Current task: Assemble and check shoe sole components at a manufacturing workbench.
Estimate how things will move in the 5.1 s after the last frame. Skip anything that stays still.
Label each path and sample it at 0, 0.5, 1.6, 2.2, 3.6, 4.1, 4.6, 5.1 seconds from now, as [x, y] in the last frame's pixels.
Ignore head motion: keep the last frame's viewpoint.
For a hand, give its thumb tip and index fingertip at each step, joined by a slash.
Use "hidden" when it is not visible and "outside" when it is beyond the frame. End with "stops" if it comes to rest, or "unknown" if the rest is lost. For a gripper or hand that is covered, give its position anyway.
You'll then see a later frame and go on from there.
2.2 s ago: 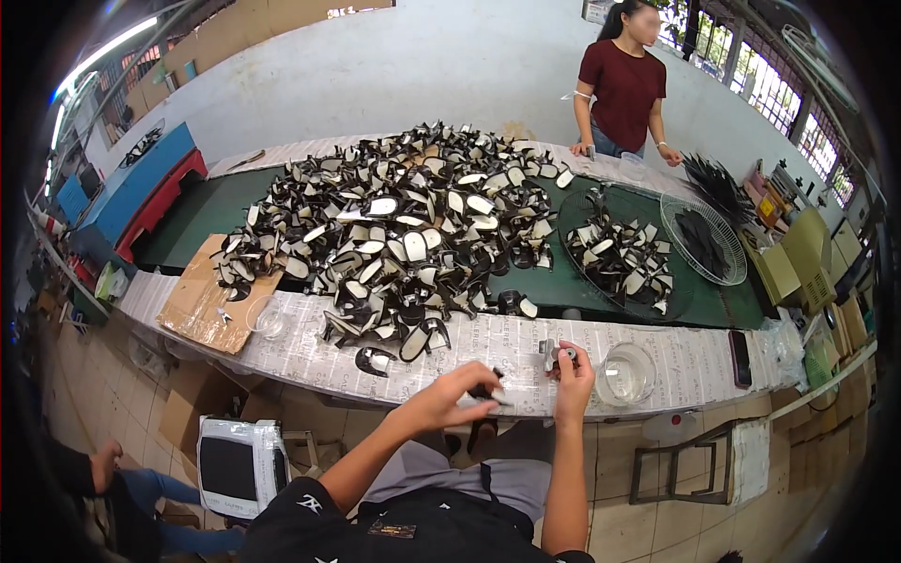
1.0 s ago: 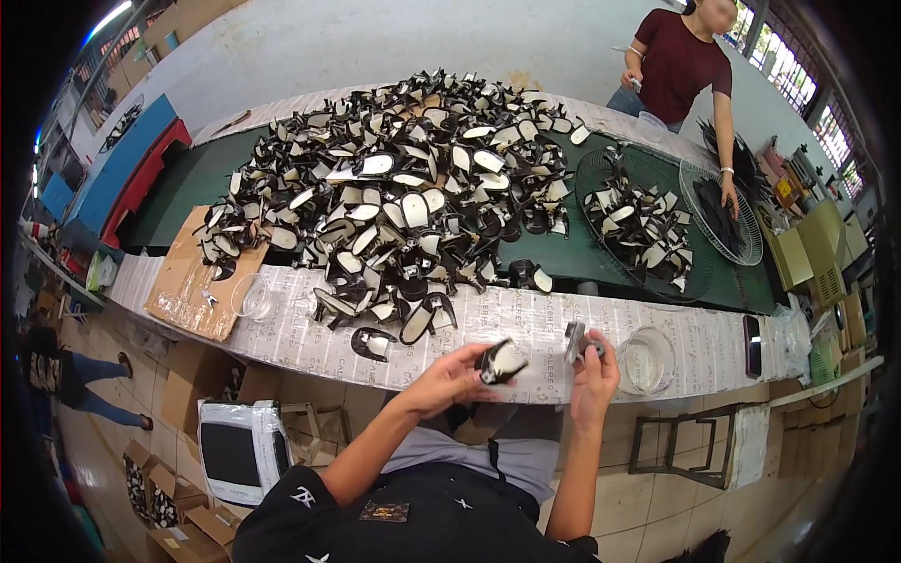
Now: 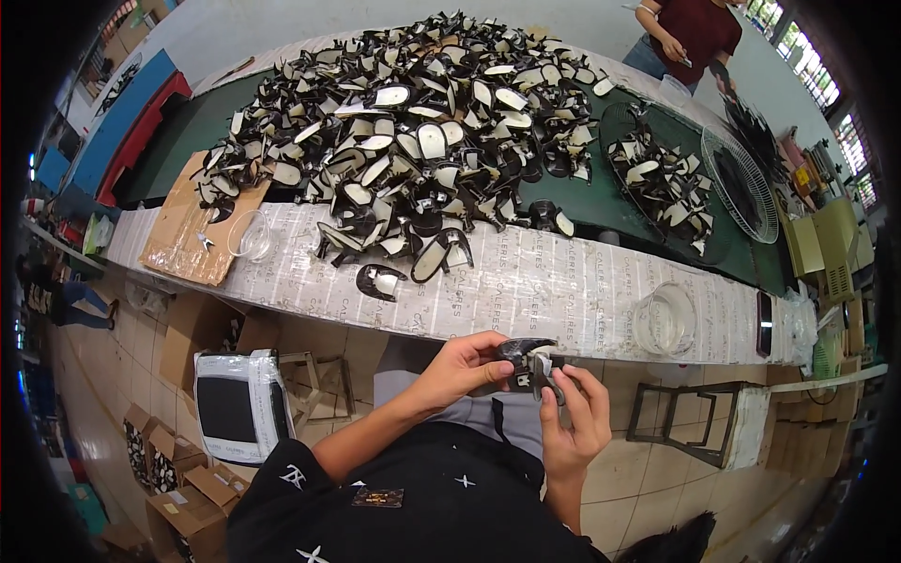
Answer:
grey metal hand tool: [546, 380] [551, 385] [566, 366] [570, 377] [547, 379] [567, 371] [538, 384] [576, 425]
black and cream shoe heel: [525, 363] [531, 366] [535, 365] [524, 357] [518, 355] [518, 353] [514, 360] [521, 387]
left hand: [509, 366]/[518, 353] [515, 367]/[523, 357] [520, 374]/[521, 361] [508, 361]/[511, 359] [508, 358]/[509, 358] [504, 355]/[505, 357] [500, 357]/[503, 362] [502, 384]/[507, 386]
right hand: [547, 389]/[559, 372] [561, 393]/[570, 373] [570, 375]/[580, 359] [577, 384]/[590, 365] [555, 385]/[566, 364] [572, 380]/[584, 364] [542, 394]/[556, 376] [583, 433]/[600, 418]

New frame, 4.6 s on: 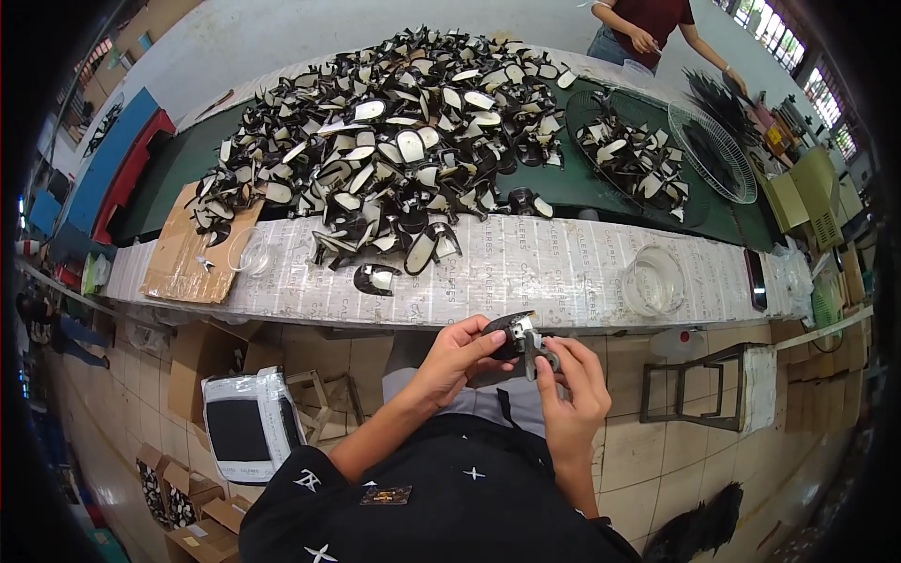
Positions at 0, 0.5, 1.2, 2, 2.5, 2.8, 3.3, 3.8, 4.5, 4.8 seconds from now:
grey metal hand tool: [536, 352] [579, 384] [617, 367] [531, 285] [526, 291] [530, 286] [537, 286] [550, 280] [568, 273] [569, 274]
black and cream shoe heel: [511, 335] [521, 358] [502, 337] [581, 16] hidden hidden hidden hidden hidden hidden
black and cream shoe heel: hidden hidden hidden hidden hidden [441, 132] [420, 101] [468, 122] [544, 163] [517, 251]
left hand: [497, 333]/[501, 339] [501, 357]/[508, 360] [478, 338]/[507, 331] [574, 53]/[547, 10] [458, 163]/[450, 126] [439, 161]/[444, 143] [425, 112]/[423, 105] [612, 178]/[612, 166] [530, 197]/[527, 186] [529, 277]/[523, 270]
right hand: [542, 361]/[552, 341] [587, 392]/[601, 374] [640, 367]/[628, 346] [549, 280]/[541, 272] [544, 288]/[537, 277] [546, 284]/[539, 274] [553, 281]/[547, 272] [558, 270]/[548, 263] [587, 266]/[574, 257] [591, 268]/[579, 259]

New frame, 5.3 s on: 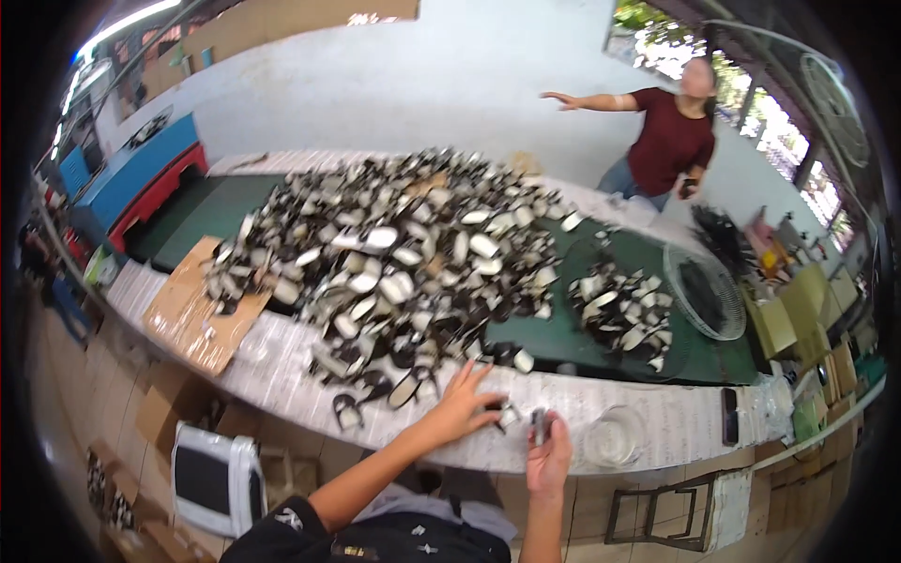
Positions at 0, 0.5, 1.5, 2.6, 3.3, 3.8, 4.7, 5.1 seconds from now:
grey metal hand tool: [541, 425] [534, 419] [534, 420] hidden [497, 468] [477, 474] [482, 473] [498, 462]
black and cream shoe heel: [504, 414] [493, 420] [466, 478] hidden [473, 453] [460, 458] [465, 461] [472, 459]
left hand: [496, 415]/[499, 392] [490, 429]/[494, 407] [459, 479]/[476, 464] [443, 480]/[460, 465] [461, 458]/[472, 444] [451, 463]/[463, 448] [457, 468]/[464, 459] [457, 466]/[462, 458]
right hand: [560, 421]/[552, 411] [554, 420]/[549, 408] [555, 419]/[550, 405] [580, 402]/[568, 389] [501, 479]/[511, 466] [484, 480]/[491, 465] [490, 477]/[495, 461] [503, 468]/[507, 454]

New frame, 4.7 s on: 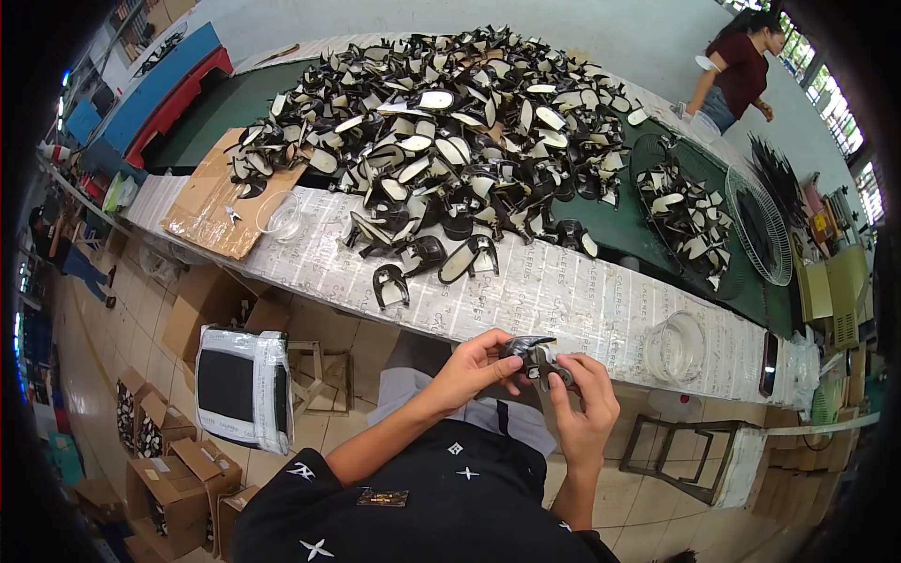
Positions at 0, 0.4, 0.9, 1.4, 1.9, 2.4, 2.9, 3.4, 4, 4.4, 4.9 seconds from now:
grey metal hand tool: [548, 370] [565, 359] [568, 370] [566, 371] [567, 360] [566, 374] [563, 368] [551, 374] [555, 372] [559, 372] [587, 363]
left hand: [518, 362]/[524, 352] [517, 360]/[522, 351] [510, 351]/[517, 352] [512, 356]/[514, 355] [519, 365]/[518, 359] [508, 349]/[513, 353] [508, 348]/[510, 352] [509, 348]/[513, 352] [509, 345]/[513, 350] [512, 350]/[516, 353] [512, 356]/[518, 354]
right hand: [555, 376]/[564, 357] [570, 367]/[577, 351] [573, 377]/[585, 359] [571, 375]/[581, 356] [570, 368]/[578, 349] [572, 379]/[582, 360] [568, 376]/[577, 358] [555, 380]/[566, 362] [562, 377]/[572, 360] [565, 377]/[575, 358] [604, 362]/[593, 344]

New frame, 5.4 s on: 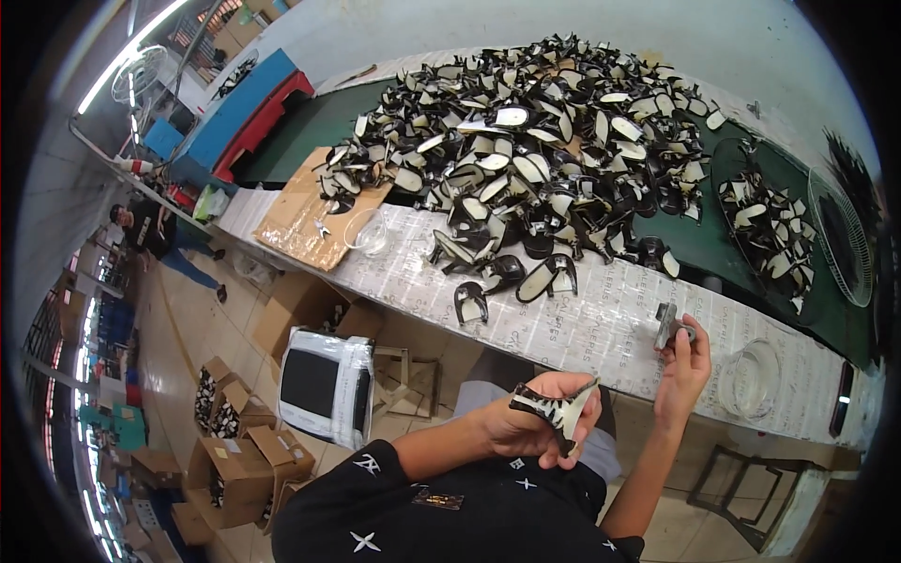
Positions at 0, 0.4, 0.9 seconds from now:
grey metal hand tool: [672, 327] [677, 333] [652, 323]
black and cream shoe heel: [559, 410] [712, 397] [538, 139]
left hand: [542, 418]/[585, 405] [692, 380]/[717, 361] [565, 184]/[549, 157]
right hand: [683, 333]/[684, 316] [670, 331]/[670, 316] [661, 324]/[662, 311]

